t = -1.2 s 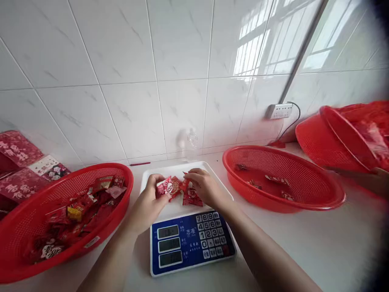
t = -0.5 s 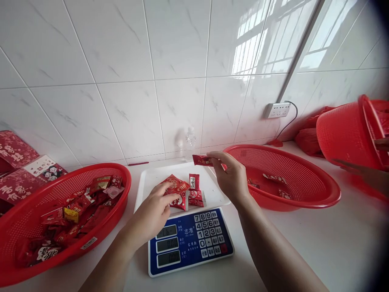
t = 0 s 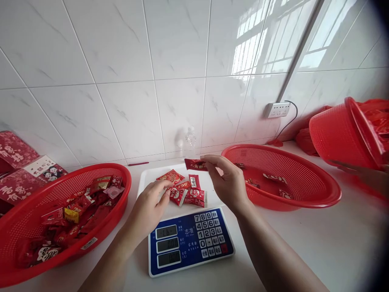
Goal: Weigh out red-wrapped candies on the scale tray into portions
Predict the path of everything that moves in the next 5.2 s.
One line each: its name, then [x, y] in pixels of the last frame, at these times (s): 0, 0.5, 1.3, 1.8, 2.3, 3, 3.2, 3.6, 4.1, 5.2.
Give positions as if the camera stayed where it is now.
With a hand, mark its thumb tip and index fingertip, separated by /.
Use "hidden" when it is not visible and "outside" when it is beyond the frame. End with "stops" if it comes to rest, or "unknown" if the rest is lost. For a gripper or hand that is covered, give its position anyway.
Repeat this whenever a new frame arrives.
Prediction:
dark red slim candy packet: [196, 165] [152, 173] [178, 197] [200, 173] [198, 175] [201, 172] [204, 171] [211, 165] hidden [125, 166]
orange-red candy with gold lettering: hidden hidden hidden hidden hidden [82, 203] [129, 192] [145, 197] [175, 206] [113, 185]
small orange-red candy: hidden hidden hidden hidden hidden [86, 189] [136, 177] [181, 182] stops
left hand: [169, 191]/[176, 185] [150, 176]/[149, 171] [182, 201]/[186, 188] [75, 237]/[78, 228] [57, 252]/[72, 242] [93, 193]/[95, 192] [139, 179]/[139, 182] [176, 164]/[173, 162] [184, 181]/[184, 179] [120, 169]/[129, 163]
right hand: [209, 163]/[200, 161] [195, 186]/[190, 182] [181, 206]/[167, 185] [194, 184]/[187, 174] [193, 183]/[188, 173] [195, 180]/[191, 169] [199, 178]/[193, 166] [207, 172]/[201, 160] [179, 190]/[167, 173] [168, 210]/[162, 193]

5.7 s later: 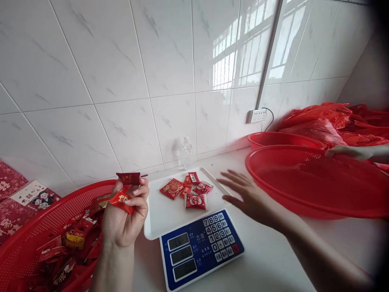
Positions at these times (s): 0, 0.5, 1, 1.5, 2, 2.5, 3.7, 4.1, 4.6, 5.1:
dark red slim candy packet: [129, 178] [129, 178] [129, 179] [124, 181] [121, 183] [125, 183] [131, 184] [150, 180] [174, 188] [190, 184]
red candy packet with white cartoon: [195, 201] [195, 201] [194, 203] [228, 191] [251, 183] hidden hidden hidden hidden hidden
red and gold square candy packet: [172, 189] [172, 189] [172, 189] [172, 189] [172, 189] [172, 189] [163, 202] [212, 162] [236, 179] [236, 179]
orange-red candy with gold lettering: [121, 201] [121, 202] [122, 202] [116, 203] [112, 206] [118, 207] [121, 209] [139, 206] [172, 215] [169, 202]
left hand: [125, 183]/[136, 175] [126, 182]/[135, 177] [127, 183]/[135, 178] [122, 182]/[129, 177] [119, 184]/[128, 179] [121, 184]/[131, 178] [123, 182]/[136, 178] [140, 178]/[149, 180] [177, 190]/[171, 178] [166, 182]/[168, 182]
right hand: [223, 196]/[215, 180] [240, 186]/[239, 179] [197, 212]/[187, 200] [221, 169]/[217, 161] [174, 198]/[173, 179] [196, 166]/[193, 166] [164, 210]/[160, 201] [212, 166]/[209, 162] [178, 192]/[173, 183] [195, 182]/[189, 183]

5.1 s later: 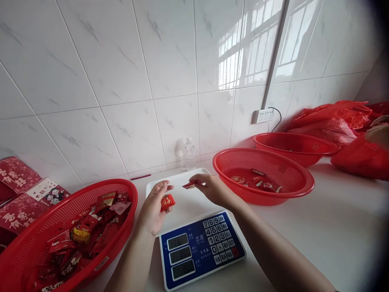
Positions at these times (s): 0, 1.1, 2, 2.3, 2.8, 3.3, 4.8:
orange-red candy with gold lettering: [167, 202] [188, 197] stops
large plain red candy packet: hidden hidden hidden hidden hidden [86, 214] [175, 204]
left hand: [166, 182]/[168, 182] [168, 187]/[166, 179] [114, 230]/[111, 226] [126, 232]/[123, 212] [121, 228]/[123, 218] [103, 200]/[96, 191] [179, 193]/[174, 181]
right hand: [195, 183]/[189, 183] [193, 182]/[191, 184] [196, 186]/[192, 179] [195, 187]/[191, 180] [196, 187]/[190, 181] [195, 188]/[189, 183] [207, 183]/[200, 177]

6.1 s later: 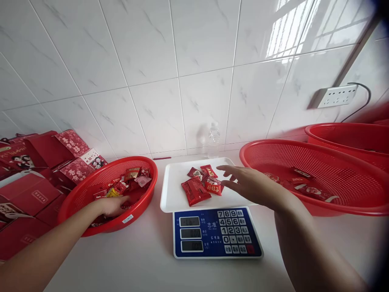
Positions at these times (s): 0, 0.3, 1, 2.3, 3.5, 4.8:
small red and white candy: hidden hidden [184, 172] [176, 162] [205, 180] hidden
right hand: [222, 180]/[217, 169] [222, 181]/[216, 170] [223, 181]/[216, 169] [218, 188]/[209, 185] [207, 179]/[203, 178] [207, 181]/[200, 175]

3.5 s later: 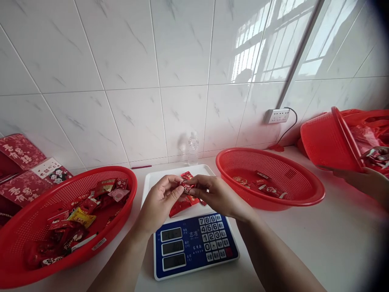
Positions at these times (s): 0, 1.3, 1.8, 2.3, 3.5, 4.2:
small red and white candy: [187, 189] hidden hidden hidden [201, 192] [201, 192]
left hand: [183, 186]/[183, 182] [186, 201]/[182, 188] [185, 200]/[183, 185] [185, 202]/[179, 186] [177, 190]/[179, 186] [187, 192]/[188, 196]
right hand: [189, 187]/[185, 187] [188, 189]/[182, 183] [192, 192]/[186, 182] [180, 193]/[179, 187] [202, 181]/[201, 182] [188, 192]/[190, 200]

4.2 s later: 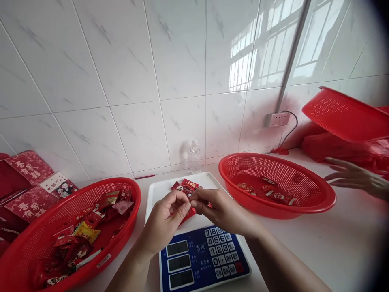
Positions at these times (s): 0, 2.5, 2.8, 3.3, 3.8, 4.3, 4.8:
large plain red candy packet: [187, 213] [187, 213] [187, 207] [190, 208] [186, 209] [181, 209] [178, 207]
small red and white candy: [206, 201] [206, 201] [199, 197] [213, 176] [260, 191] stops
right hand: [191, 203]/[194, 211] [209, 195]/[205, 182] [198, 202]/[191, 194] [216, 179]/[210, 177] [193, 210]/[186, 206] [225, 173]/[219, 167] [191, 217]/[176, 199]

